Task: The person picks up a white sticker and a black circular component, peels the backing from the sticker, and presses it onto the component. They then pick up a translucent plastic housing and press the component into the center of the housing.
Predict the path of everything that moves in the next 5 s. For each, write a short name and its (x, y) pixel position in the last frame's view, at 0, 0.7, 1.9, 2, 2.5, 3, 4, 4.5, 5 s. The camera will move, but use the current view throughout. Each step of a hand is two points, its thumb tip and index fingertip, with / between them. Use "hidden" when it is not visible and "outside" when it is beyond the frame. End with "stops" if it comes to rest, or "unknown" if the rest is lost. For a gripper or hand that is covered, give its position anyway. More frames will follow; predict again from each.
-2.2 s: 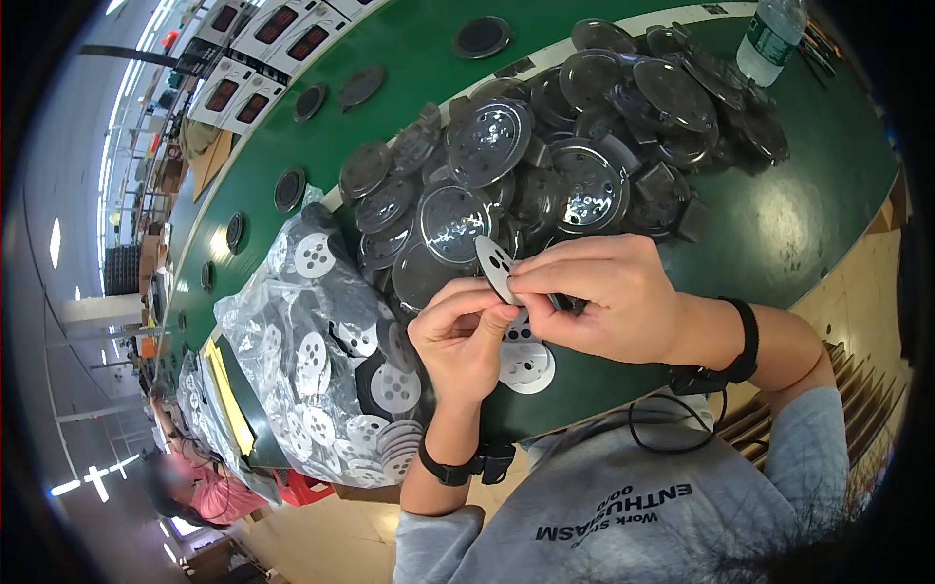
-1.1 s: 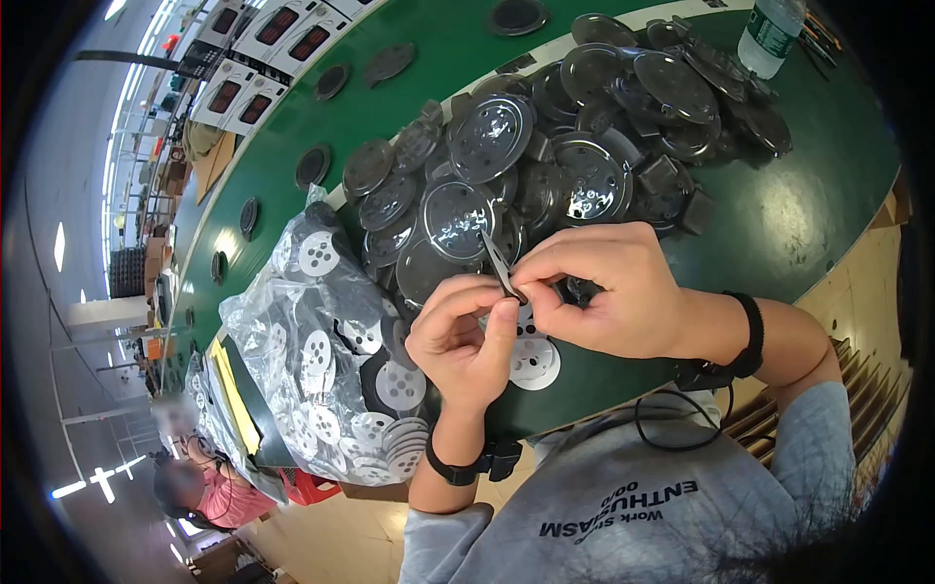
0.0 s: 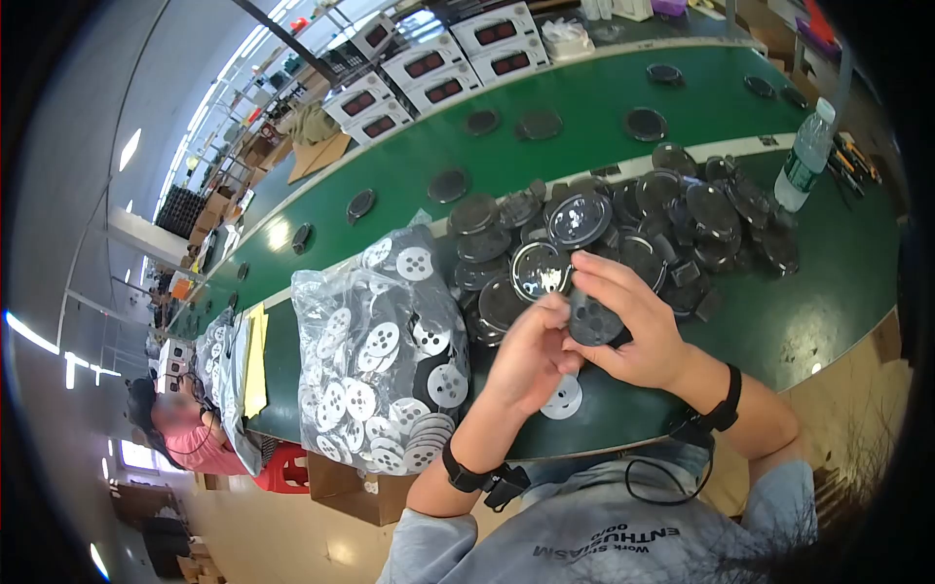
black round adhesive pad: (595, 317) (669, 229) (568, 331) (557, 333) (577, 282) (577, 294) (569, 290) stops
white sticker backing: (566, 332) (557, 357) (557, 357) (557, 357) (557, 357) (557, 357) hidden hidden hidden
translucent round plastic housing: (539, 126) (567, 113) (518, 338) (509, 340) (539, 319) (541, 301) (533, 302) stops
left hand: (562, 308)/(561, 313) (571, 138)/(552, 113) (496, 333)/(466, 346) (488, 346)/(467, 367) (533, 345)/(511, 324) (526, 299)/(534, 300) (539, 320)/(544, 304) (542, 319)/(547, 304) unknown
right hand: (585, 340)/(578, 277) (652, 261)/(683, 178) (579, 374)/(572, 317) (572, 375)/(566, 318) (589, 301)/(577, 261) (583, 333)/(575, 278) (585, 318)/(576, 269) stops

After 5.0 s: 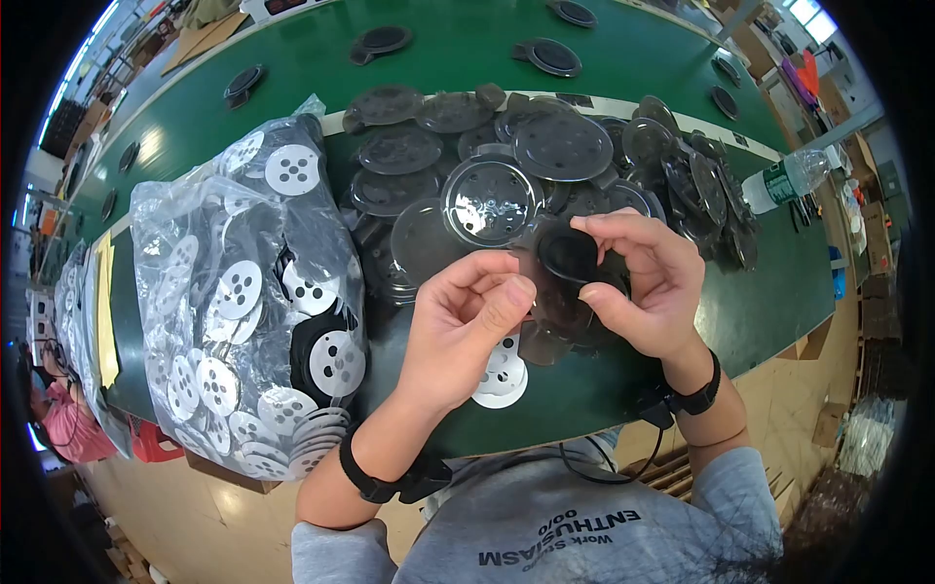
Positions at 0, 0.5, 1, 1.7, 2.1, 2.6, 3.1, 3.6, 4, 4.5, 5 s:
black round adhesive pad: (567, 254) (566, 258) (571, 265) (572, 275) (560, 267) (562, 254) (571, 265) (583, 266) (602, 248) (597, 243) (623, 236)
translucent round plastic housing: (554, 281) (555, 280) (556, 272) (563, 274) (558, 265) (556, 252) (564, 255) (558, 252) (554, 252) (550, 252) (540, 256)
right hand: (580, 297)/(590, 220) (574, 303)/(589, 227) (566, 315)/(587, 236) (569, 321)/(592, 248) (604, 269)/(609, 237) (590, 272)/(604, 250) (603, 259)/(597, 243) (613, 252)/(601, 240) (580, 329)/(619, 202) (581, 316)/(603, 221) (596, 306)/(607, 173)

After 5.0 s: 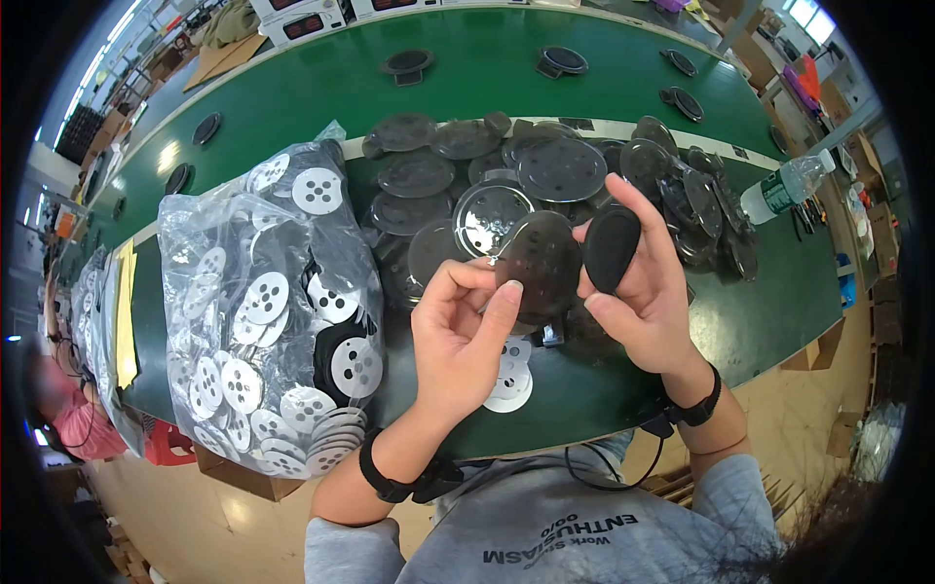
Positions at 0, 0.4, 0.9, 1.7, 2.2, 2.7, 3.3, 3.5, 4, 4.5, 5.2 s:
black round adhesive pad: (609, 248) (609, 260) (583, 258) (576, 260) (579, 260) (576, 272) (537, 292) (528, 294) (518, 296) (514, 299) (481, 105)
translucent round plastic housing: (538, 269) (542, 267) (553, 270) (567, 282) (575, 278) (569, 275) (530, 287) (525, 287) (518, 293) (515, 295) (475, 108)
left hand: (512, 293)/(500, 288) (510, 294)/(498, 289) (520, 304)/(502, 290) (536, 317)/(518, 272) (535, 317)/(515, 271) (533, 315)/(512, 270) (532, 310)/(504, 271) (532, 309)/(502, 273) (539, 311)/(508, 278) (524, 301)/(497, 291) (482, 86)/(439, 95)
right hand: (587, 311)/(595, 193) (609, 289)/(590, 196) (594, 294)/(570, 224) (582, 289)/(583, 221) (582, 291)/(586, 223) (573, 312)/(579, 234) (564, 330)/(569, 253) (567, 331)/(576, 255) (593, 274)/(570, 262) (571, 302)/(559, 278) (569, 331)/(579, 220)

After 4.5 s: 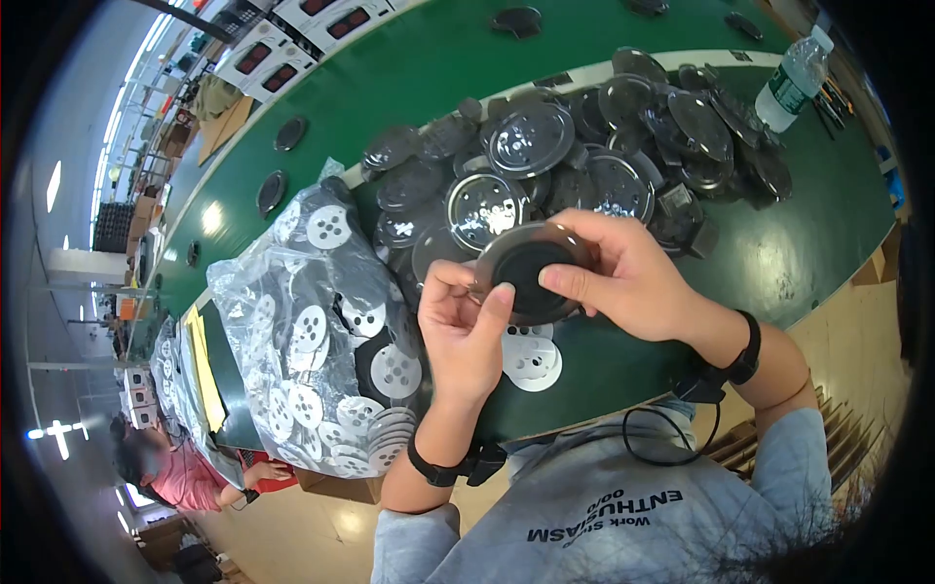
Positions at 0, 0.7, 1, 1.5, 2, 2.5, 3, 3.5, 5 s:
black round adhesive pad: (532, 277) (445, 100) (400, 51) stops
translucent round plastic housing: (532, 273) (441, 105) (401, 54) stops
black round adhesive pad: hidden hidden hidden (356, 319) (431, 301) (534, 245) (525, 249) stops
white sticker backing: hidden hidden hidden (367, 308) (440, 284) (530, 242) (523, 252) stops
left hand: (509, 287)/(481, 283) (391, 107)/(366, 128) (349, 104)/(328, 117) (367, 310)/(348, 285) (392, 327)/(404, 314) (526, 287)/(528, 270) stops
right hand: (543, 281)/(535, 257) (544, 311)/(528, 196) (542, 328)/(520, 239) (533, 349)/(507, 280) (549, 366)/(532, 357) (565, 283)/(563, 262) (562, 283)/(553, 266) (562, 283)/(556, 268) (563, 282)/(563, 269)

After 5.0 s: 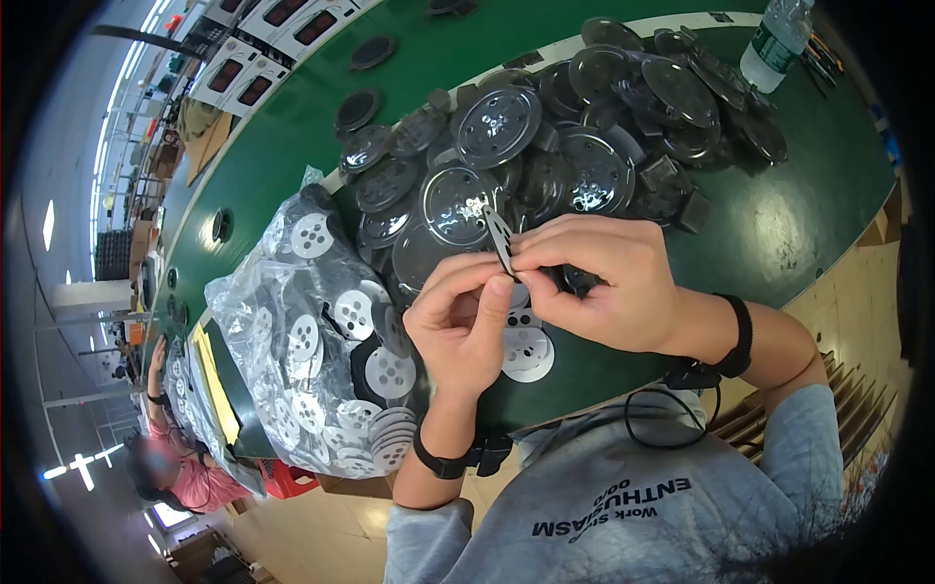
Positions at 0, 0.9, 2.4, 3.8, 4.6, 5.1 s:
black round adhesive pad: (497, 244) (505, 246) (572, 137) (526, 234) (516, 251) (527, 196)
white sticker backing: (500, 239) (507, 241) (502, 295) stops
translucent round plastic housing: (459, 204) (459, 204) (459, 207) (474, 228) (445, 195) (473, 215)
left hand: (503, 280)/(498, 265) (513, 278)/(507, 267) (488, 254)/(437, 162) (436, 234)/(429, 187) (426, 248)/(410, 254) (424, 242)/(439, 214)
right hand: (536, 275)/(533, 261) (542, 274)/(544, 266) (615, 123)/(572, 111) (552, 270)/(525, 210) (536, 272)/(502, 215) (549, 226)/(525, 165)

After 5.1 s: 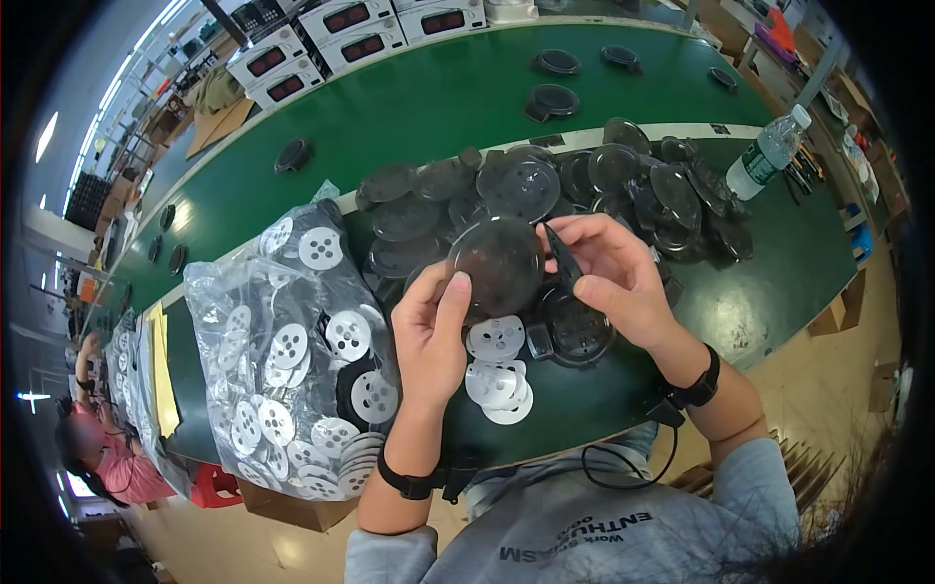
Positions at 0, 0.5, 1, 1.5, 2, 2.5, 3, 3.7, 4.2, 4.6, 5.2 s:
black round adhesive pad: (562, 258) (549, 271) (540, 267) (538, 266) (536, 273) (544, 278) (538, 266) (536, 263) (531, 259) (530, 262) (544, 273)
translucent round plastic housing: (497, 266) (519, 274) (530, 281) (526, 279) (528, 277) (538, 277) (534, 266) (530, 262) (526, 260) (520, 262) (537, 272)
left hand: (459, 279)/(474, 258) (505, 298)/(495, 260) (531, 322)/(509, 268) (537, 327)/(514, 270) (532, 325)/(512, 278) (505, 304)/(520, 271) (498, 300)/(504, 269) (499, 307)/(485, 300) (519, 311)/(491, 316) (530, 315)/(505, 325) (542, 326)/(520, 327)
right hand: (576, 284)/(564, 234) (550, 306)/(551, 256) (553, 309)/(551, 252) (555, 306)/(556, 250) (544, 319)/(546, 259) (541, 330)/(556, 266) (548, 315)/(551, 260) (560, 304)/(566, 268) (566, 303)/(564, 280) (568, 272)/(559, 236) (562, 275)/(558, 248)

